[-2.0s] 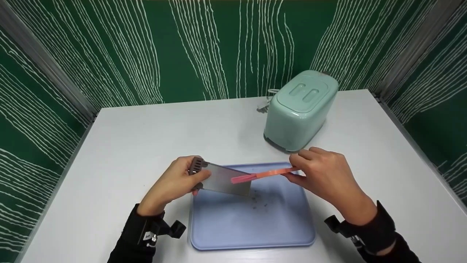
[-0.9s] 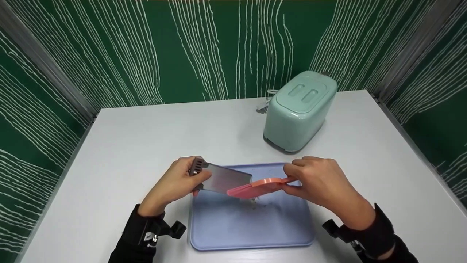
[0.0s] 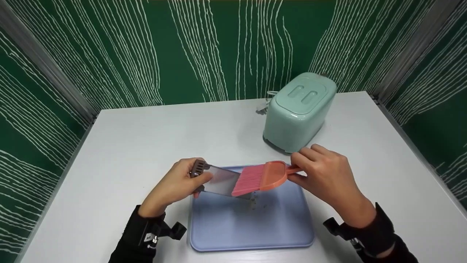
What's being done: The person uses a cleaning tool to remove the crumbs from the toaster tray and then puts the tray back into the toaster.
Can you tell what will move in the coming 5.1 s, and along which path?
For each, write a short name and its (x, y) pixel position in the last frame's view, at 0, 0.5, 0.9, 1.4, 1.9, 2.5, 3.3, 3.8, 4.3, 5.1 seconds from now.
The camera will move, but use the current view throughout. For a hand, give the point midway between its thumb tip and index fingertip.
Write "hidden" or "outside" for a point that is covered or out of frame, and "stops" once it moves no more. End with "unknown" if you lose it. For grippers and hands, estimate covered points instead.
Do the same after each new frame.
orange hand brush with pink bristles: (271, 176) (271, 179) (269, 190) (271, 197) (277, 176) (279, 180) (276, 196) (281, 183) (281, 184) (277, 194)
right hand: (304, 166) (304, 171) (301, 180) (305, 185) (309, 168) (310, 169) (304, 181) (310, 169) (310, 170) (304, 181)

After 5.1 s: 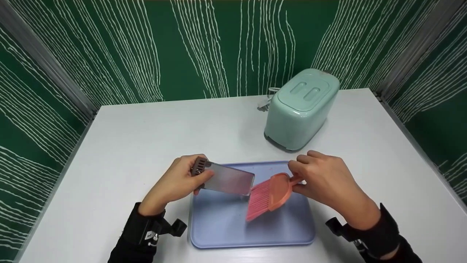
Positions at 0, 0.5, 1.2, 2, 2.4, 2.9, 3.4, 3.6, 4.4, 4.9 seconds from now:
orange hand brush with pink bristles: (279, 191) (276, 198) (269, 182) (269, 189) (279, 180) (282, 178) (279, 183) (279, 186) (275, 178) (279, 176)
right hand: (306, 178) (306, 183) (299, 180) (301, 179) (307, 170) (311, 168) (308, 173) (308, 177) (293, 171) (299, 169)

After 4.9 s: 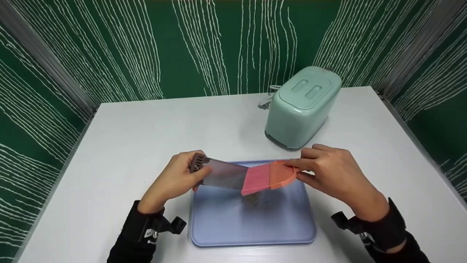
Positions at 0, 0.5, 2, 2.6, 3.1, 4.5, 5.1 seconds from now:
metal toaster crumb tray: (221, 173) (221, 173) (221, 171) (222, 172) (223, 172) (220, 165) (218, 158)
orange hand brush with pink bristles: (279, 175) (278, 175) (272, 190) (271, 188) (271, 188) (270, 181) (272, 174)
left hand: (219, 169) (219, 170) (219, 169) (220, 169) (221, 169) (218, 164) (217, 157)
right hand: (300, 168) (301, 168) (294, 183) (291, 181) (291, 181) (299, 185) (293, 179)

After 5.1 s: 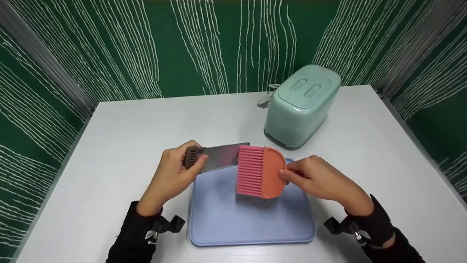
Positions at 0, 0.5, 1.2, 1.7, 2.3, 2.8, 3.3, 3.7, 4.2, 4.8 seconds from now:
metal toaster crumb tray: (217, 158) (218, 158) (220, 161) (221, 163) stops
orange hand brush with pink bristles: (271, 173) (276, 173) (279, 177) (277, 183) (281, 179) (280, 181) (276, 190) (282, 179) (279, 185) (280, 189)
left hand: (216, 157) (217, 158) (218, 161) (219, 162) stops
right hand: (292, 178) (298, 178) (303, 180) (301, 184) (305, 183) (306, 184) (301, 191) (308, 184) (305, 188) (305, 190)

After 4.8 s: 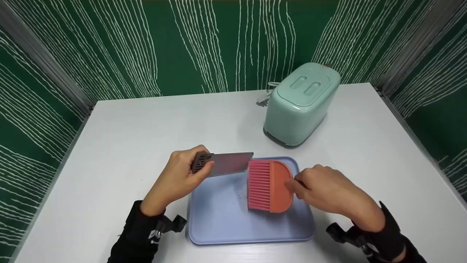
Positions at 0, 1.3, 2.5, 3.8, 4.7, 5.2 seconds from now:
orange hand brush with pink bristles: (279, 187) (285, 182) (279, 191) (284, 200) (323, 163) (350, 148)
right hand: (305, 189) (311, 185) (304, 192) (307, 199) (347, 167) (373, 154)

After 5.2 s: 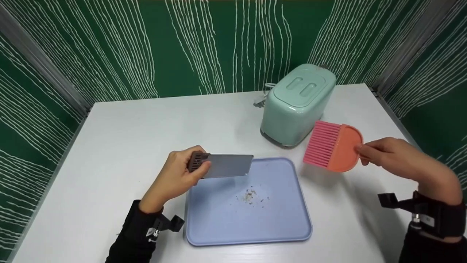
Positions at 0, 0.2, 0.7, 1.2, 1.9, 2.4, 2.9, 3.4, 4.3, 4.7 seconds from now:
metal toaster crumb tray: (220, 165) (220, 165) (219, 162) (219, 160) (218, 157) (221, 158) (230, 161) (239, 161) (252, 154) (253, 155)
orange hand brush with pink bristles: (344, 148) (348, 147) (348, 154) (347, 161) (344, 164) (345, 160) stops
left hand: (219, 164) (219, 163) (216, 159) (216, 156) (214, 153) (216, 151) (224, 155) (233, 158) (251, 156) (252, 157)
right hand: (368, 154) (370, 154) (370, 158) (371, 167) (367, 168) (363, 154) (344, 131) (312, 112) (294, 110) (295, 110)

